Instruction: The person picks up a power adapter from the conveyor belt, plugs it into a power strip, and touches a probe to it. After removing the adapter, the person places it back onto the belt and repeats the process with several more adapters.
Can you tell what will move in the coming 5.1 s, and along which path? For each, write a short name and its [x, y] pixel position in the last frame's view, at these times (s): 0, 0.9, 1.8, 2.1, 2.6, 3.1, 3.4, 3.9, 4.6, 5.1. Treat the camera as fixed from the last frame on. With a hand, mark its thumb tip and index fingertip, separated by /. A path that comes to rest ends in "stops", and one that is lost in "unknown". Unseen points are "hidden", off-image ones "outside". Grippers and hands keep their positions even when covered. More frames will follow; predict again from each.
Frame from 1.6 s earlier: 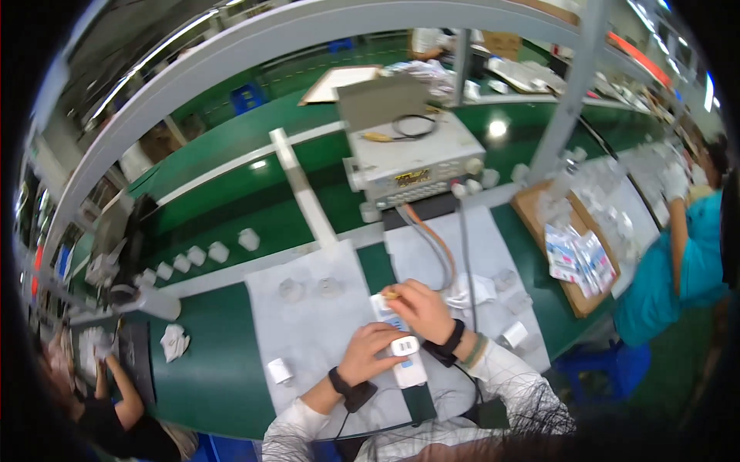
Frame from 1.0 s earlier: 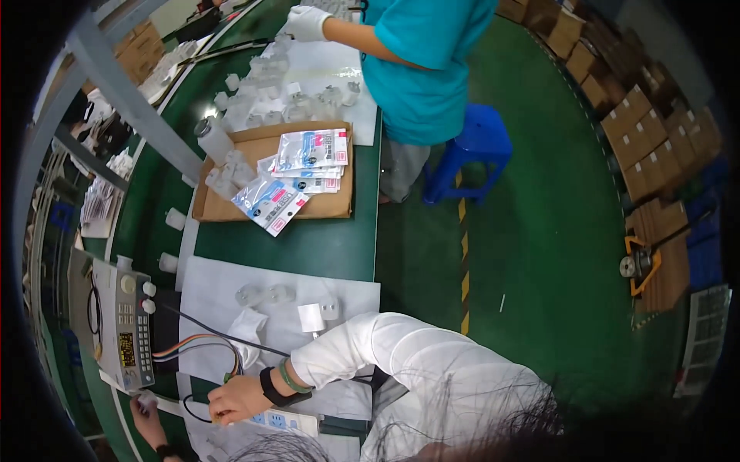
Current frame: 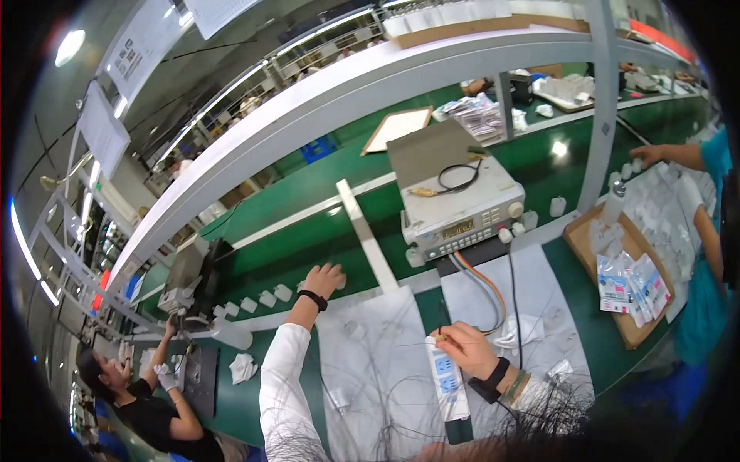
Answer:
yellow-tipped test probe with black cable: [439, 337] [439, 333] [458, 373] [454, 376] [455, 385] [451, 381] [452, 378] [453, 375] [446, 331] [445, 337]
white USB power adapter: [434, 343] [434, 343] [439, 338] [397, 294] [404, 268] [404, 268] [404, 268] [404, 268] hidden hidden
white USB power adapter: [339, 280] [447, 381] [441, 382] [441, 382] [441, 382] [441, 382] [441, 382] [441, 382] [440, 380] [397, 266]
white USB power adapter: [318, 287] [318, 287] [318, 287] [318, 287] [318, 287] [341, 269] [423, 332] [430, 342] stops
left hand: [334, 278]/[340, 276] [450, 388]/[448, 368] [443, 350]/[443, 328] [408, 306]/[400, 279] [390, 265]/[396, 257] [344, 276]/[340, 260] [436, 344]/[432, 323] [441, 363]/[436, 338] [450, 389]/[457, 369] [401, 272]/[405, 257]
right hand: [437, 347]/[438, 334] [438, 342]/[439, 328] [458, 380]/[455, 373] [450, 384]/[449, 372] [451, 392]/[446, 378] [450, 389]/[446, 375] [450, 388]/[447, 374] [452, 384]/[449, 372] [443, 339]/[441, 329] [441, 346]/[439, 335]

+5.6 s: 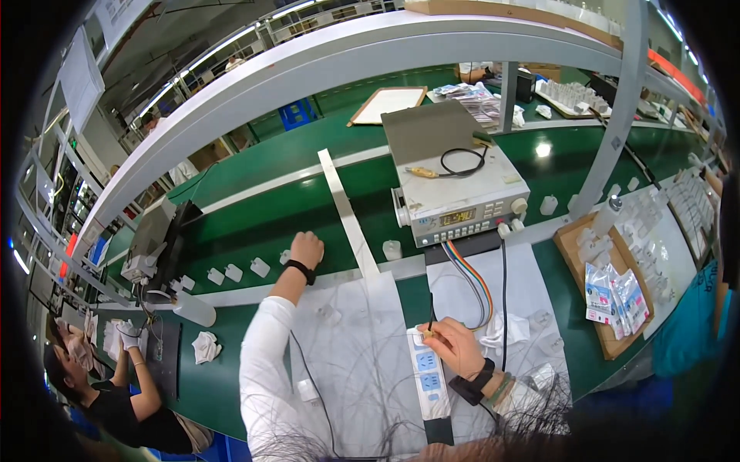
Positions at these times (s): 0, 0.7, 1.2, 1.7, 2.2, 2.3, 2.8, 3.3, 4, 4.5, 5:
yellow-tipped test probe with black cable: [428, 334] [431, 324] [433, 324] [453, 372] [442, 376] [444, 374] [437, 382] [440, 374] [446, 370] [435, 326] [435, 330]
white USB power adapter: [420, 338] [420, 338] [427, 334] [430, 331] [373, 340] [371, 340] hidden hidden [364, 337] stops
white USB power adapter: [364, 330] [439, 375] [434, 379] [434, 379] [434, 379] [434, 379] [434, 379] [434, 379] [434, 376] [431, 375] [401, 250]
white USB power adapter: [286, 258] [286, 258] [286, 258] [286, 258] [286, 258] [286, 258] [353, 294] [420, 324] [425, 334] stops
left hand: [315, 249]/[314, 248] [428, 385]/[429, 359] [425, 343]/[422, 320] [430, 342]/[430, 322] [368, 346]/[372, 328] [367, 346]/[371, 333] [331, 251]/[333, 248] [419, 335]/[421, 311] [432, 383]/[438, 361] [431, 383]/[438, 364] [392, 252]/[398, 242]
right hand: [426, 342]/[424, 329] [430, 334]/[431, 319] [432, 332]/[432, 319] [449, 381]/[449, 372] [438, 383]/[438, 371] [440, 382]/[440, 370] [434, 389]/[433, 375] [436, 383]/[437, 369] [443, 379]/[442, 369] [434, 334]/[431, 323] [431, 339]/[431, 327]

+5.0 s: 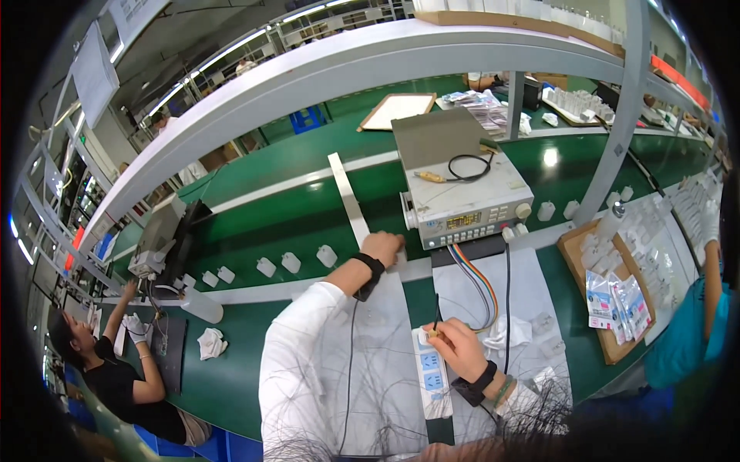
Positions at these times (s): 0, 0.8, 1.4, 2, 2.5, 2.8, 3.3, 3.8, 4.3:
yellow-tipped test probe with black cable: [434, 333] [432, 329] [430, 327] [446, 373] [440, 380] [445, 384] [441, 378] [439, 375] [453, 368]
white USB power adapter: [400, 254] [416, 249] [416, 249] hidden hidden hidden hidden hidden hidden
white USB power adapter: [424, 338] [424, 338] [424, 338] [428, 333] [392, 249] [408, 249] stops
white USB power adapter: [326, 255] [357, 291] [436, 379] stops
white USB power adapter: [290, 262] [290, 262] [290, 262] [290, 262] [290, 262] [290, 262] [353, 256] [430, 337] [426, 336]
left hand: [392, 256]/[397, 245] [364, 308]/[363, 286] [427, 382]/[431, 357] [427, 345]/[426, 323] [389, 252]/[395, 239] [377, 241]/[378, 239] [353, 270]/[351, 247] [426, 343]/[424, 319] [432, 385]/[436, 364]
right hand: [430, 341]/[429, 329] [431, 337]/[433, 325] [429, 337]/[431, 323] [445, 378]/[443, 368] [436, 387]/[435, 373] [439, 388]/[439, 375] [438, 385]/[438, 372] [435, 384]/[435, 369] [443, 373]/[442, 361]

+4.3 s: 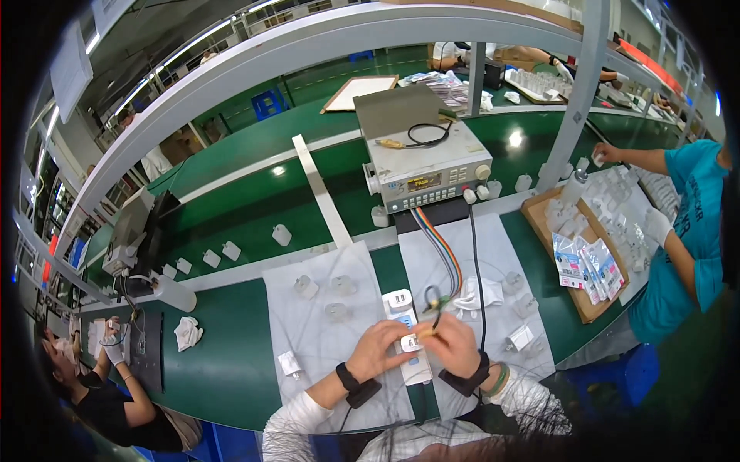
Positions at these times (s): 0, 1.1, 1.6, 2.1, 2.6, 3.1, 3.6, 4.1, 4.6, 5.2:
yellow-tipped test probe with black cable: [428, 331] [405, 300] [399, 299] [404, 295] [409, 291] [420, 336] [418, 345] [412, 351] [414, 341] [417, 338]
white USB power adapter: [410, 343] [382, 212] [382, 212] [382, 212] [382, 212] hidden hidden hidden hidden hidden
white USB power adapter: [399, 300] [399, 300] [399, 300] [399, 300] [402, 298] [394, 295] [368, 217] [381, 212] stops
white USB power adapter: [281, 234] [281, 234] [300, 221] [412, 338] stops
white USB power adapter: [231, 251] [231, 251] [231, 251] [231, 251] [231, 251] [231, 251] [231, 251] [317, 270] [391, 282] [397, 300]
left hand: [409, 354]/[411, 332] [355, 226]/[356, 218] [300, 235]/[299, 223] [407, 356]/[411, 331] [400, 314]/[397, 291] [398, 308]/[394, 284] [362, 230]/[364, 219] [268, 242]/[270, 237] [387, 297]/[386, 272] [398, 329]/[394, 301]
right hand: [418, 337]/[416, 325] [402, 308]/[402, 296] [400, 307]/[402, 294] unknown

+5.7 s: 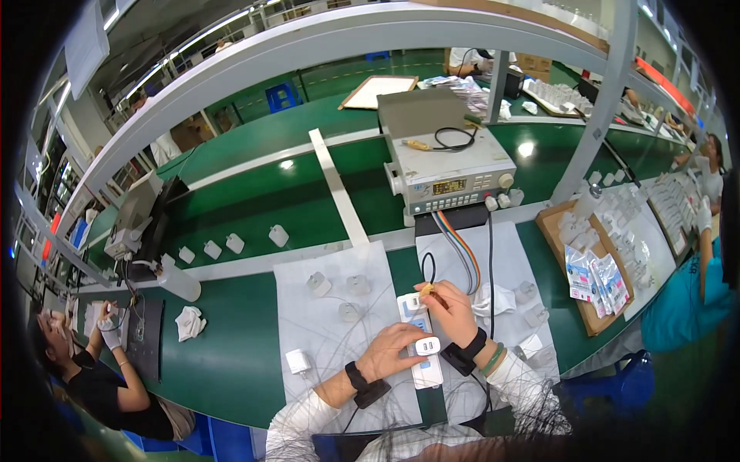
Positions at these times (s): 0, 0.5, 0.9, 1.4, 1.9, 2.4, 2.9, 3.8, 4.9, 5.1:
yellow-tipped test probe with black cable: [427, 289] [415, 300] [419, 305] [413, 299] [412, 296] [436, 295] [432, 345] [423, 357] [415, 333] [414, 329]
white USB power adapter: [428, 345] [373, 205] [397, 214] [397, 214] [397, 214] [397, 214] hidden hidden hidden hidden
white USB power adapter: [413, 304] [413, 304] [413, 304] [413, 304] [413, 304] [411, 301] [400, 279] [377, 217] hidden hidden
white USB power adapter: [279, 236] [279, 236] [307, 233] [333, 231] [436, 346] [426, 345] stops
left hand: [421, 358]/[428, 335] [364, 224]/[367, 206] [332, 214]/[336, 210] [323, 256]/[323, 232] [421, 356]/[420, 333] [410, 317]/[406, 296] [401, 294]/[397, 271] [264, 238]/[262, 235] [401, 329]/[398, 306] [402, 342]/[400, 317]
right hand: [421, 302]/[417, 290] [413, 308]/[411, 296] [418, 313]/[416, 299] [415, 308]/[412, 296] [412, 304]/[412, 290] [426, 308]/[424, 298] [427, 352]/[425, 340] [420, 364]/[415, 349] [417, 343]/[416, 328] [415, 339]/[414, 324]

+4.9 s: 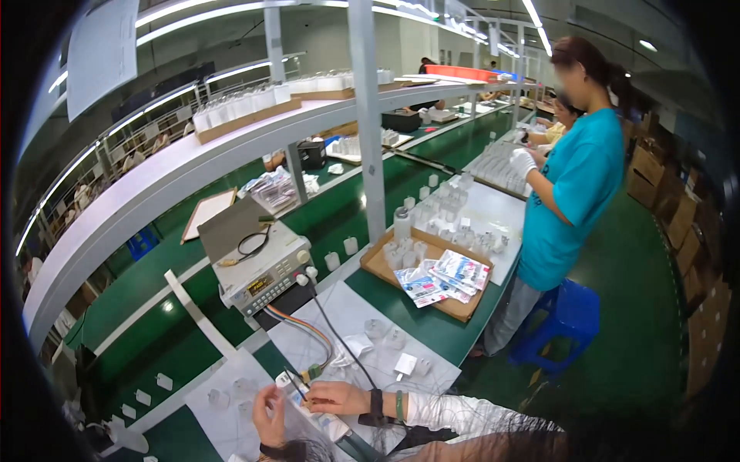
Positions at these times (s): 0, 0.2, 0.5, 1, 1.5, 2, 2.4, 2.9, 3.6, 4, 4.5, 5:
yellow-tipped test probe with black cable: [308, 403] [305, 401] [307, 402] [317, 406] [292, 370] [287, 374] [293, 380] [290, 377] [285, 374] [287, 379] [294, 367] [319, 407]
white USB power adapter: [304, 409] [306, 409] [306, 412] [304, 410] [308, 409] [224, 341] [236, 320] [236, 320] [236, 320] [236, 320] hidden hidden
white USB power adapter: [284, 380] [284, 380] [284, 380] [284, 380] [284, 380] [284, 380] [284, 380] [284, 380] [284, 380] [284, 380] [286, 381] [257, 369]
white USB power adapter: [164, 381] [164, 381] [164, 381] [164, 381] [164, 381] [164, 381] [164, 381] [185, 356] [298, 399] [315, 412] stops
left hand: [299, 406]/[285, 390] [309, 416]/[295, 398] [321, 416]/[307, 400] [327, 419]/[315, 403] [332, 420]/[321, 402] [241, 354]/[236, 336] [231, 334]/[228, 327] [181, 372]/[181, 363] [321, 413]/[306, 398] [313, 411]/[296, 394] [300, 394]/[288, 379] [276, 381]/[260, 361]
right hand: [314, 410]/[306, 399] [311, 408]/[303, 398] [313, 409]/[305, 400] [322, 412]/[315, 403] [293, 377]/[289, 373] [290, 382]/[286, 374] [297, 386]/[292, 378] [291, 387]/[286, 377] [289, 382]/[284, 372] [291, 385]/[286, 375] [295, 377]/[288, 373] [320, 412]/[313, 404]

